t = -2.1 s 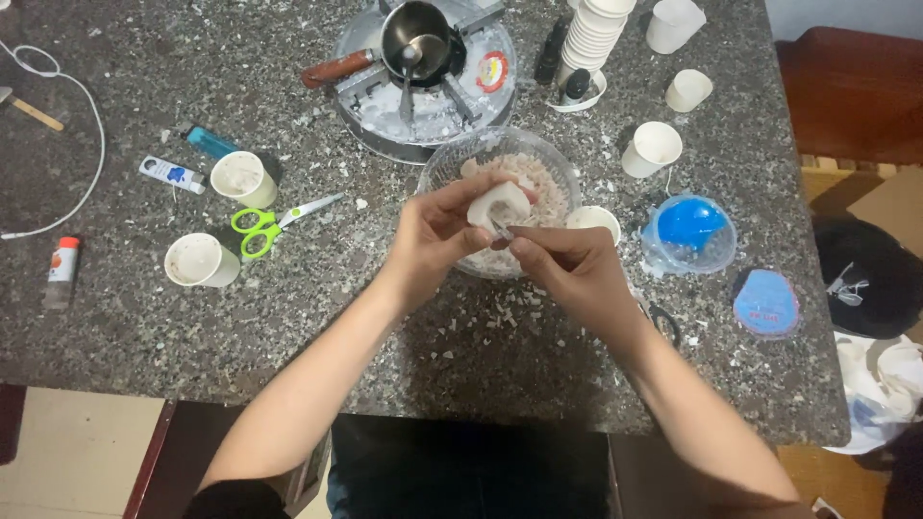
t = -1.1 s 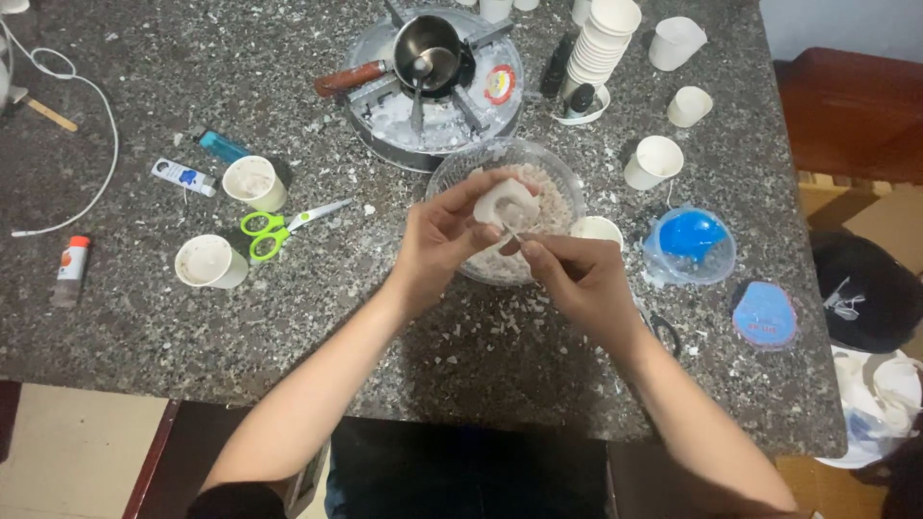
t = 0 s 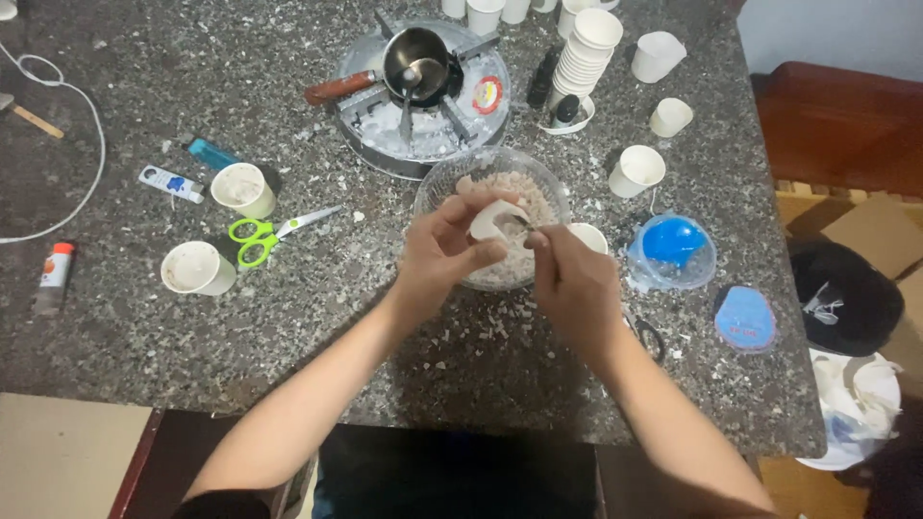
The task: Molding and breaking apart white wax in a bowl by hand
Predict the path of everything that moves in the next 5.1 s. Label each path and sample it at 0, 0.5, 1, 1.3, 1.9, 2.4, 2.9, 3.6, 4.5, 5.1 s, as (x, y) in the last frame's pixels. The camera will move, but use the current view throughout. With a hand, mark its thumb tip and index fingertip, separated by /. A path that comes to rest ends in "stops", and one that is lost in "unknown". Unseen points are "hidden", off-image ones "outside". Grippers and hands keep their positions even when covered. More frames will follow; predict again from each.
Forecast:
small metal blade: (525, 225) (516, 232) (539, 223) (511, 247) (514, 234) (517, 225) (521, 237) (519, 233) stops
left hand: (514, 252)/(505, 199) (514, 257)/(515, 200) (512, 248)/(508, 190) (516, 266)/(512, 201) (521, 268)/(512, 198) (525, 269)/(508, 209) (511, 250)/(507, 189) (500, 246)/(502, 183) (490, 247)/(493, 190) (502, 242)/(493, 181)
right hand: (532, 239)/(527, 249) (518, 244)/(520, 273) (565, 212)/(546, 269) (524, 248)/(515, 276) (522, 235)/(513, 249) (534, 231)/(523, 242) (534, 239)/(526, 286) (523, 238)/(512, 229) (522, 238)/(514, 226) (511, 235)/(512, 232)

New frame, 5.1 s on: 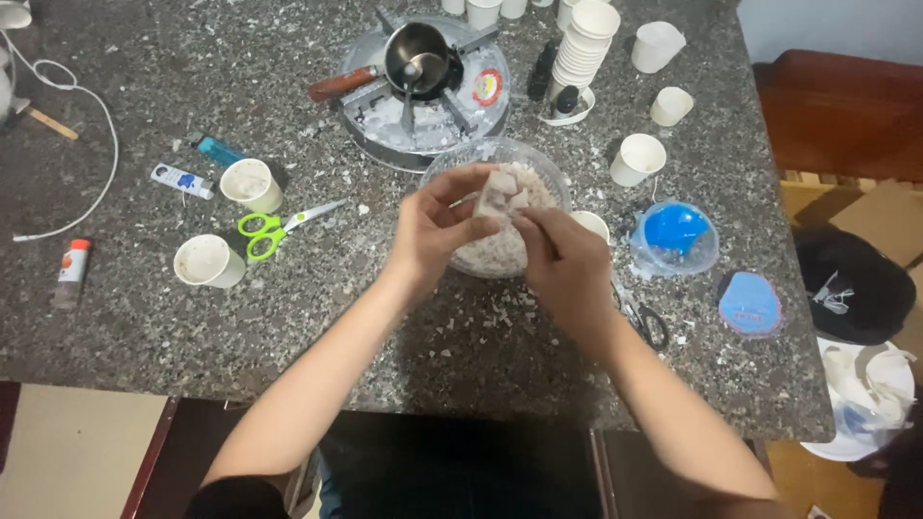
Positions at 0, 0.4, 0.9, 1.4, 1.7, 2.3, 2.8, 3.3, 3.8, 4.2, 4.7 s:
small metal blade: (515, 213) (505, 212) (507, 218) (515, 226) (527, 195) (514, 207) (504, 226) (499, 229) (512, 221) (508, 226) (504, 229)
left hand: (502, 226)/(491, 166) (478, 201)/(493, 170) (492, 226)/(500, 186) (503, 238)/(502, 178) (492, 223)/(487, 169) (495, 217)/(495, 179) (477, 193)/(501, 182) (478, 206)/(494, 185) (505, 229)/(508, 174) (506, 231)/(484, 170) (501, 229)/(476, 180)
right hand: (510, 219)/(511, 216) (519, 229)/(514, 225) (518, 225)/(513, 238) (522, 217)/(508, 251) (531, 191)/(531, 228) (521, 214)/(518, 200) (515, 229)/(516, 178) (509, 240)/(510, 171) (521, 229)/(508, 178) (524, 236)/(511, 192) (518, 241)/(509, 186)

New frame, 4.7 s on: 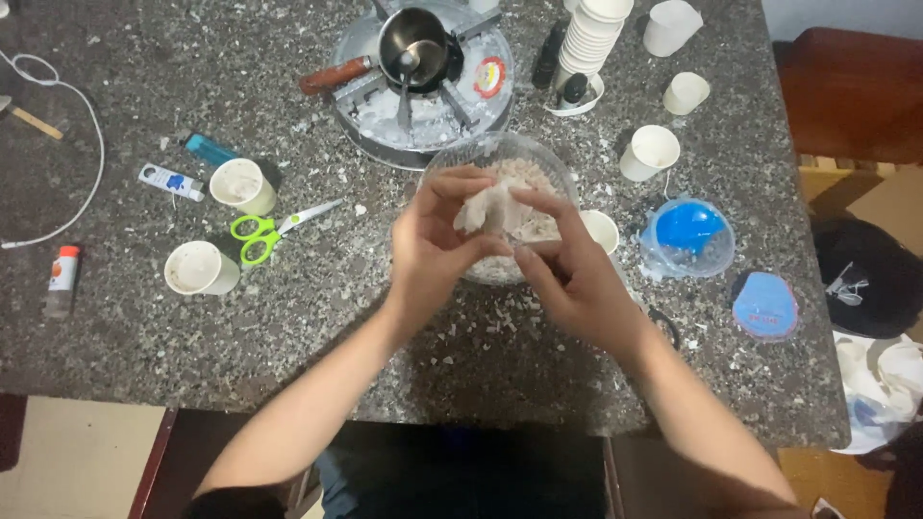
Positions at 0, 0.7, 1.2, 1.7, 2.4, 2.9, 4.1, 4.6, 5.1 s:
small metal blade: (511, 241) (540, 219) (517, 238) (518, 246) (519, 242) (525, 211) (515, 230) (521, 236) (520, 222)
left hand: (507, 241)/(480, 188) (512, 240)/(496, 179) (507, 236)/(503, 176) (505, 239)/(501, 185) (502, 241)/(506, 187) (498, 226)/(499, 168) (504, 236)/(488, 172) (500, 235)/(496, 181) (507, 237)/(491, 174)
right hand: (525, 253)/(515, 194) (543, 236)/(539, 208) (525, 251)/(525, 182) (529, 262)/(528, 193) (528, 260)/(526, 213) (530, 232)/(528, 200) (529, 245)/(523, 185) (535, 246)/(527, 208) (529, 238)/(524, 209)

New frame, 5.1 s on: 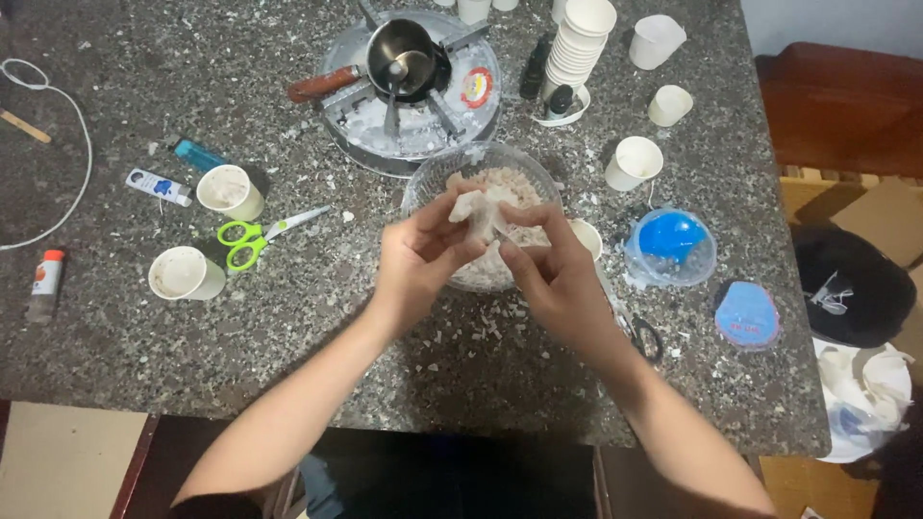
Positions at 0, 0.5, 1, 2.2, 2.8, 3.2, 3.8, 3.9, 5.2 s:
white wax chunk: (480, 212) (470, 205) (461, 209) (469, 209) (457, 185) (461, 196) (455, 201) (461, 202) (479, 210)
small metal blade: (500, 232) (507, 209) (464, 240) (490, 243) (510, 211) (516, 198) (497, 214) (497, 219) (504, 235)
left hand: (488, 247)/(473, 185) (482, 233)/(459, 179) (436, 215)/(475, 195) (483, 243)/(463, 180) (465, 230)/(445, 178) (463, 224)/(443, 172) (468, 228)/(452, 170) (477, 231)/(458, 175) (488, 237)/(471, 175)
right hand: (509, 249)/(505, 220) (519, 227)/(506, 204) (476, 255)/(473, 220) (502, 255)/(496, 210) (513, 230)/(501, 217) (517, 226)/(528, 250) (519, 224)/(497, 247) (515, 223)/(497, 236) (513, 237)/(503, 202)

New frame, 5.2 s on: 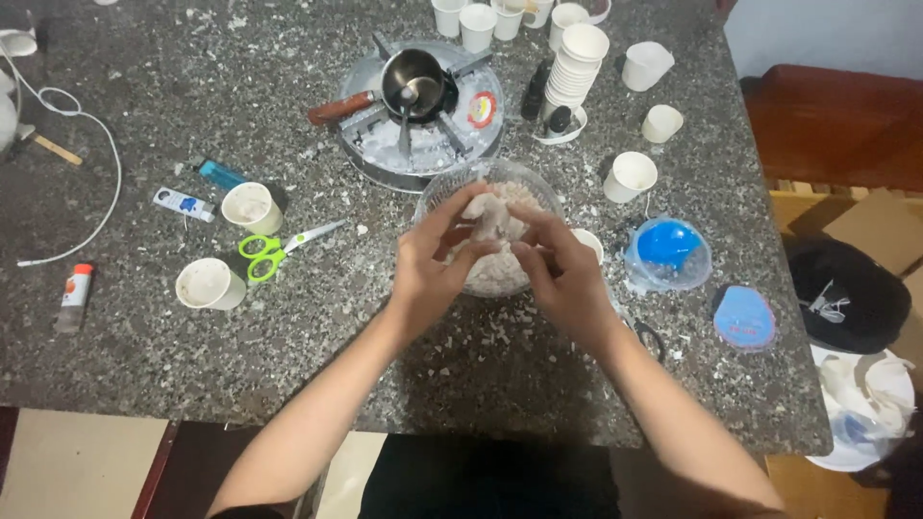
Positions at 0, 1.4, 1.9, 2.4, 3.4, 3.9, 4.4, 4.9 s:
left hand: (498, 241)/(481, 184) (522, 263)/(498, 204) (507, 256)/(483, 197) (517, 252)/(502, 196) (495, 246)/(489, 190) (500, 251)/(491, 195) (493, 239)/(473, 186) (495, 243)/(481, 191)
right hand: (520, 241)/(510, 209) (519, 230)/(510, 222) (518, 241)/(512, 224) (520, 239)/(515, 223) (517, 245)/(509, 212) (528, 233)/(519, 227) (506, 239)/(498, 213) (513, 249)/(499, 198)

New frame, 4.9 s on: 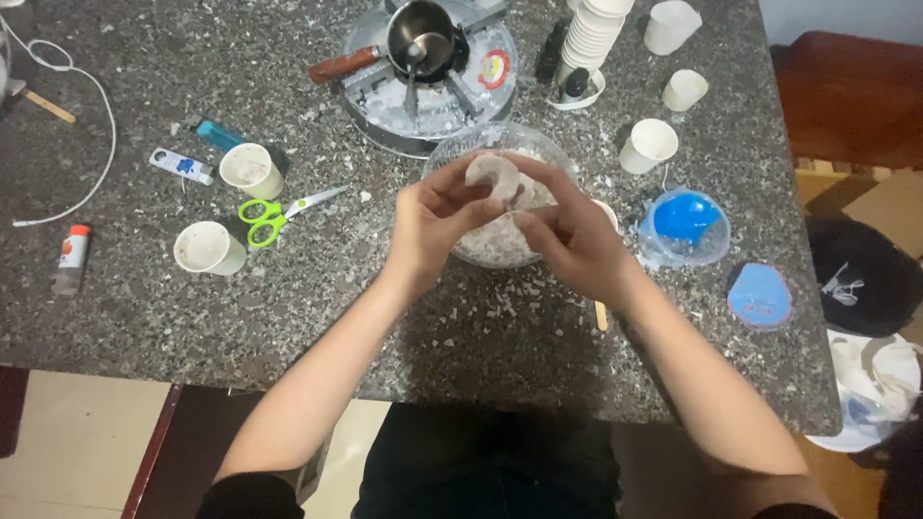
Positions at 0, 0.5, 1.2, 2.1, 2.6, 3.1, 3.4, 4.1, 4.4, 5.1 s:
white wax chunk: (493, 176) (496, 178) (498, 185) (497, 187) (499, 193) (500, 200) (503, 196) (500, 194) (502, 197) (501, 189)
small metal blade: (511, 209) (519, 197) (537, 189) (518, 218) (518, 220) (518, 215) (527, 194) (513, 213) (514, 211) (522, 205)
left hand: (507, 207)/(493, 152) (514, 200)/(503, 157) (466, 179)/(495, 181) (476, 183)/(495, 202) (496, 206)/(501, 180) (499, 215)/(504, 188) (506, 215)/(504, 189) (495, 206)/(500, 187) (499, 214)/(501, 198) (504, 206)/(510, 213)
right hand: (526, 214)/(513, 159) (520, 209)/(512, 176) (537, 198)/(513, 201) (527, 224)/(523, 173) (534, 228)/(519, 184) (534, 225)/(523, 198) (541, 212)/(530, 198) (529, 229)/(523, 202) (533, 226)/(526, 203) (533, 216)/(519, 189)

